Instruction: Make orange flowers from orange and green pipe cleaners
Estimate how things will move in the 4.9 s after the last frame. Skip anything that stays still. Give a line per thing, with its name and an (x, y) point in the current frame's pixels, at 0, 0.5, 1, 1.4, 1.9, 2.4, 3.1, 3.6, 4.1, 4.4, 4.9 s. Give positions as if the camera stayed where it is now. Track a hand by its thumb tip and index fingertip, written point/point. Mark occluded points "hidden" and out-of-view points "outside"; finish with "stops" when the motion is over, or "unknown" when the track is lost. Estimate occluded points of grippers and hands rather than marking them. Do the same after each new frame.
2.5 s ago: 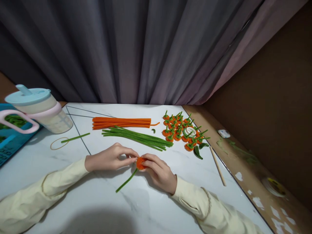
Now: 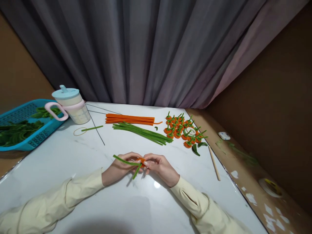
orange pipe-cleaner flower with green stem: (141, 162) (142, 164) (140, 165) (145, 154) stops
left hand: (142, 162)/(142, 160) (142, 164)/(141, 161) (143, 158)/(141, 162) (145, 146)/(147, 150) (144, 157)/(148, 150) (143, 157)/(146, 152) (145, 157)/(146, 154) (146, 156)/(146, 154) (144, 152)/(142, 151) (143, 153)/(142, 151) (143, 155)/(143, 152)
right hand: (144, 163)/(143, 162) (144, 162)/(143, 162) (153, 155)/(144, 149) (154, 147)/(148, 152) (150, 151)/(146, 150) (155, 149)/(147, 153) (149, 151)/(145, 154) (146, 150)/(146, 154) (146, 152)/(149, 162) (150, 154)/(152, 164) (154, 159)/(153, 168)

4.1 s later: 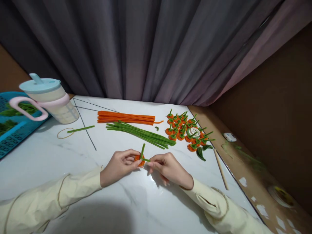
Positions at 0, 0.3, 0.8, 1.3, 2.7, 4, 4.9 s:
wooden stick: (221, 169) (221, 169) (221, 169) (222, 170) (171, 167) hidden (157, 171)
left hand: (144, 162)/(141, 158) (143, 163)/(142, 159) (143, 166)/(142, 160) (146, 162)/(143, 156) (144, 163)/(144, 162) (138, 167)/(147, 165) (138, 167)/(145, 163)
right hand: (147, 161)/(150, 174) (152, 163)/(153, 175) (156, 170)/(155, 179) (221, 158)/(221, 162) (160, 167)/(149, 161) (153, 173)/(148, 172) (159, 178)/(145, 166)

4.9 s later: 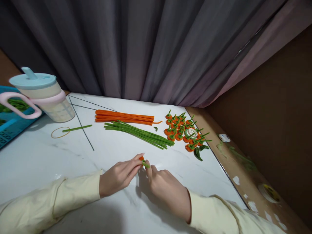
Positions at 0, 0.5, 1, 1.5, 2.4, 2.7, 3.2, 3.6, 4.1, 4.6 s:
orange pipe-cleaner flower with green stem: (143, 161) (144, 161) (144, 163) (142, 164) (139, 163) (140, 163) (141, 159) (139, 157) (144, 169) (146, 169)
wooden stick: (156, 171) (156, 172) (162, 178) (170, 186) (170, 176) (171, 178) (168, 182) (165, 164) (166, 154) (166, 154)
left hand: (138, 168)/(145, 163) (139, 167)/(145, 163) (138, 168)/(145, 164) (139, 170)/(146, 163) (139, 167)/(145, 157) (135, 164)/(147, 158) (139, 156)/(144, 155) (138, 154)/(142, 156) (143, 166)/(150, 165) (146, 166)/(151, 164)
right hand: (159, 178)/(145, 166) (156, 176)/(145, 163) (158, 179)/(146, 168) (153, 173)/(151, 183) (147, 166)/(150, 171) (148, 167)/(150, 169) (144, 163)/(144, 164) (155, 162)/(152, 165) (150, 169)/(147, 173) (153, 168)/(149, 176)

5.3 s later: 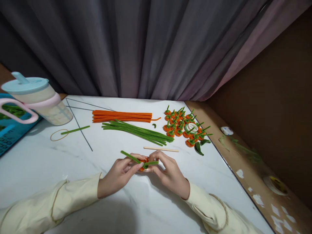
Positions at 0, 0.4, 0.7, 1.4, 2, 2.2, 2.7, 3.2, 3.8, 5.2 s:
orange pipe-cleaner flower with green stem: (144, 166) (144, 166) (146, 167) (143, 161) (141, 158) (141, 158) (141, 160) (142, 164) (142, 167) (140, 160)
wooden stick: (161, 149) (161, 149) (161, 149) (162, 151) (167, 176) (165, 188) (163, 194) (161, 189) hidden (171, 170)
left hand: (141, 164)/(145, 162) (143, 165)/(147, 161) (146, 165)/(150, 161) (142, 163)/(143, 158) (140, 165)/(142, 157) (137, 167)/(143, 158) (135, 171)/(145, 161) (139, 168)/(147, 160) (140, 172)/(148, 162) (139, 154)/(142, 156)
right hand: (147, 166)/(148, 166) (153, 167)/(145, 169) (156, 167)/(145, 170) (156, 153)/(153, 153) (159, 166)/(151, 163) (150, 172)/(150, 186) (150, 175)/(138, 172) (154, 176)/(141, 171) (147, 175)/(143, 170) (157, 160)/(155, 162)

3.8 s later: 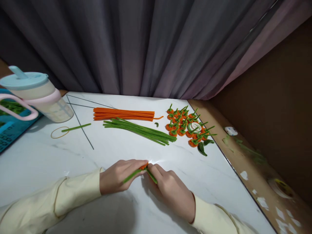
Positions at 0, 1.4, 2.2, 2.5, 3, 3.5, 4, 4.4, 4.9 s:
orange pipe-cleaner flower with green stem: (144, 167) (142, 160) (143, 163) (143, 165) (145, 170) (144, 170) (147, 167) (146, 168) (145, 170)
wooden stick: hidden (175, 172) (178, 162) stops
left hand: (142, 173)/(151, 163) (142, 154)/(145, 156) (145, 157)/(146, 156) (145, 160)/(146, 157) (146, 167)/(144, 165) (147, 170)/(144, 168) (144, 169)/(144, 171) (143, 170)/(144, 172) (146, 166)/(148, 166)
right hand: (150, 176)/(145, 170) (160, 161)/(158, 162) (153, 170)/(146, 163) (152, 173)/(147, 168) (154, 169)/(147, 174) (152, 169)/(149, 178) (154, 167)/(148, 174) (156, 169)/(147, 175) (155, 166)/(149, 172)

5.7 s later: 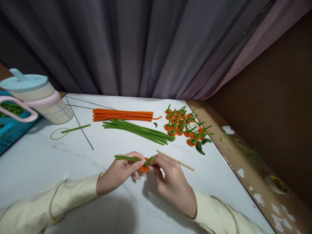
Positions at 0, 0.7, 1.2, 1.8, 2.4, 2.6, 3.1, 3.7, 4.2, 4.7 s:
orange pipe-cleaner flower with green stem: (145, 166) (144, 168) (144, 158) (145, 161) (147, 164) (152, 165) (152, 160) (154, 160) (151, 165) (150, 163)
left hand: (146, 161)/(145, 164) (148, 163)/(148, 168) (141, 162)/(147, 155) (141, 168)/(151, 157) (143, 163)/(150, 158) (134, 147)/(148, 155) (152, 157)/(158, 153) (153, 156)/(155, 157) (155, 159)/(151, 166) (152, 157)/(149, 164)
right hand: (155, 166)/(149, 172) (154, 183)/(153, 181) (150, 161)/(150, 171) (151, 162)/(150, 169) (155, 161)/(154, 166) (160, 164)/(160, 167) (163, 155)/(159, 160) (154, 165)/(152, 172) (154, 167)/(156, 176) (153, 168)/(155, 177)

